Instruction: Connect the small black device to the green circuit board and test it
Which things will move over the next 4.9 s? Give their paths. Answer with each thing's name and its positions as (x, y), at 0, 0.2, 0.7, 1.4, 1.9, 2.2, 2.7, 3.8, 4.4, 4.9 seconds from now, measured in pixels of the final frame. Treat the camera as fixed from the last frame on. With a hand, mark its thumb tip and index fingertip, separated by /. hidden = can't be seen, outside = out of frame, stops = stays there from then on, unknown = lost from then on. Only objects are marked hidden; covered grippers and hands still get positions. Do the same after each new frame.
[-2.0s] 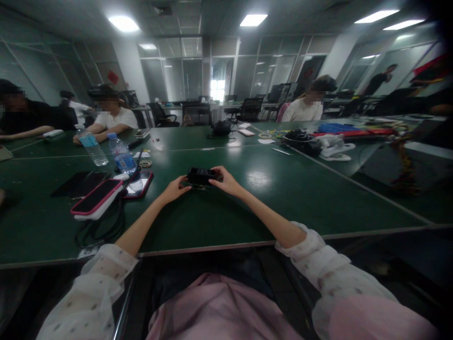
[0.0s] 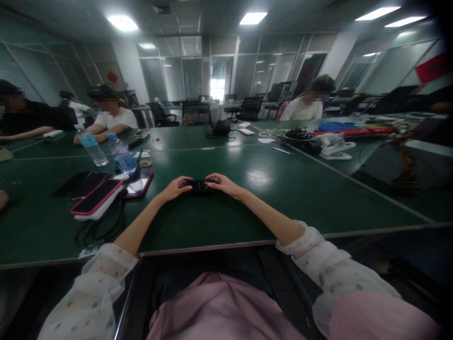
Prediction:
black plastic device casing: (200, 186) (200, 185) (200, 184) (203, 181) (204, 182) (204, 180) (204, 179) (201, 181) (185, 171) (184, 174)
left hand: (191, 187)/(192, 179) (192, 187)/(192, 180) (191, 187)/(192, 178) (181, 175)/(185, 175) (184, 180)/(186, 167) (187, 183)/(182, 167) (192, 187)/(186, 169) (191, 188)/(190, 175) (180, 178)/(174, 169) (183, 182)/(176, 172)
right hand: (209, 185)/(206, 179) (209, 184)/(206, 179) (208, 180)/(208, 178) (209, 178)/(212, 179) (211, 177)/(213, 180) (206, 183)/(209, 172) (205, 185)/(208, 174) (205, 191)/(209, 168) (207, 188)/(206, 177) (212, 182)/(214, 173)

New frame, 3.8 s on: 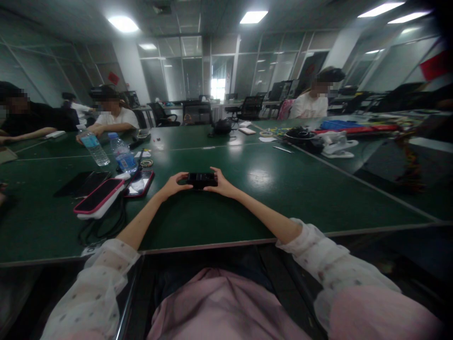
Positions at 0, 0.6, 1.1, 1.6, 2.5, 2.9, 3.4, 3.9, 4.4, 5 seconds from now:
black plastic device casing: (202, 179) (185, 170) (185, 173) (186, 172) (192, 172) (191, 175) (188, 176) (188, 177) (191, 183) (190, 181)
left hand: (192, 187)/(191, 174) (181, 177)/(175, 168) (184, 181)/(177, 172) (184, 178)/(182, 171) (187, 178)/(190, 176) (187, 182)/(185, 173) (190, 186)/(184, 169) (191, 188)/(185, 169) (192, 195)/(192, 171) (195, 188)/(192, 177)
right hand: (206, 190)/(210, 167) (208, 187)/(207, 176) (213, 181)/(215, 172) (205, 186)/(200, 177) (205, 184)/(204, 175) (202, 187)/(210, 169) (195, 191)/(206, 170) (194, 187)/(205, 167) (207, 196)/(200, 173) (207, 183)/(209, 167)

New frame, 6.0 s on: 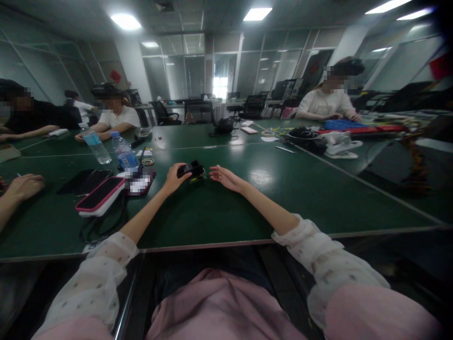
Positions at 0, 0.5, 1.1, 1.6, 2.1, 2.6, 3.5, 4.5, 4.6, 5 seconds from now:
black plastic device casing: (190, 169) (195, 172) (199, 178) (199, 178) (199, 179) (179, 159) (189, 168) (199, 177) stops
green circuit board: (196, 178) hidden hidden hidden hidden (200, 180) (205, 176) hidden hidden hidden
left hand: (190, 174)/(186, 166) (195, 177)/(192, 166) (195, 185)/(195, 170) (196, 188)/(196, 174) (196, 188)/(195, 174) (180, 166)/(177, 161) (188, 176)/(185, 164) (197, 186)/(196, 173) stops
right hand: (218, 167)/(212, 169) (217, 167)/(213, 169) (214, 171)/(213, 169) (211, 174)/(209, 171) (212, 174)/(209, 168) (210, 180)/(209, 170) (208, 183)/(207, 171) (209, 181)/(211, 167) (212, 174)/(212, 167) (216, 169)/(215, 166)

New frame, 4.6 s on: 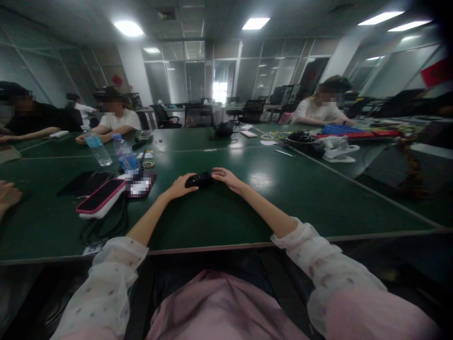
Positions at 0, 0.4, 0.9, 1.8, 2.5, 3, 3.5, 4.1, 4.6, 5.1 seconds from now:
black plastic device casing: (200, 179) (200, 179) (184, 162) (188, 174) (198, 173) (201, 180) stops
left hand: (197, 188)/(197, 174) (196, 187)/(195, 174) (183, 169)/(178, 160) (186, 182)/(183, 171) (193, 179)/(192, 167) (195, 189)/(196, 177) (195, 190)/(196, 176) (195, 189)/(196, 176) (195, 189)/(192, 176) (195, 188)/(191, 179)

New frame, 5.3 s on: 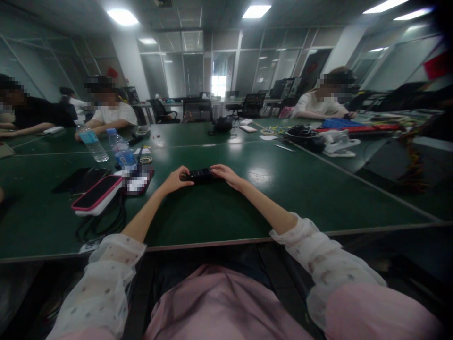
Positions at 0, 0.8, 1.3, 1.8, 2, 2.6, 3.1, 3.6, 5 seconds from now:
black plastic device casing: (199, 174) (197, 170) (188, 161) (189, 170) stops
left hand: (193, 184)/(189, 175) (192, 178)/(186, 173) (185, 169)/(179, 165) (186, 178)/(182, 172) (186, 178)/(181, 167) stops

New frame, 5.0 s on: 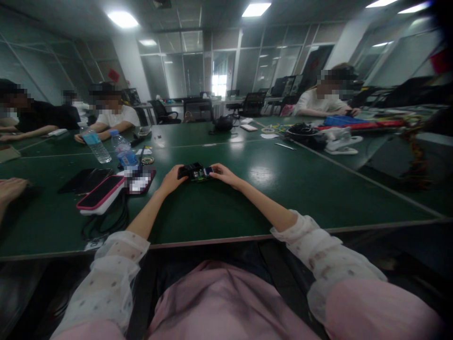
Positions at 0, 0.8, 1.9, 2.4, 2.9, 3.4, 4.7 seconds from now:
black plastic device casing: (190, 169) (189, 162) (203, 174) stops
left hand: (187, 177)/(184, 166) (186, 169)/(182, 161) (197, 182)/(194, 170) (197, 182)/(193, 168) (197, 182)/(193, 173) stops
right hand: (211, 174)/(209, 169) (210, 181)/(209, 170) (210, 183)/(210, 165) (210, 181)/(210, 163) stops

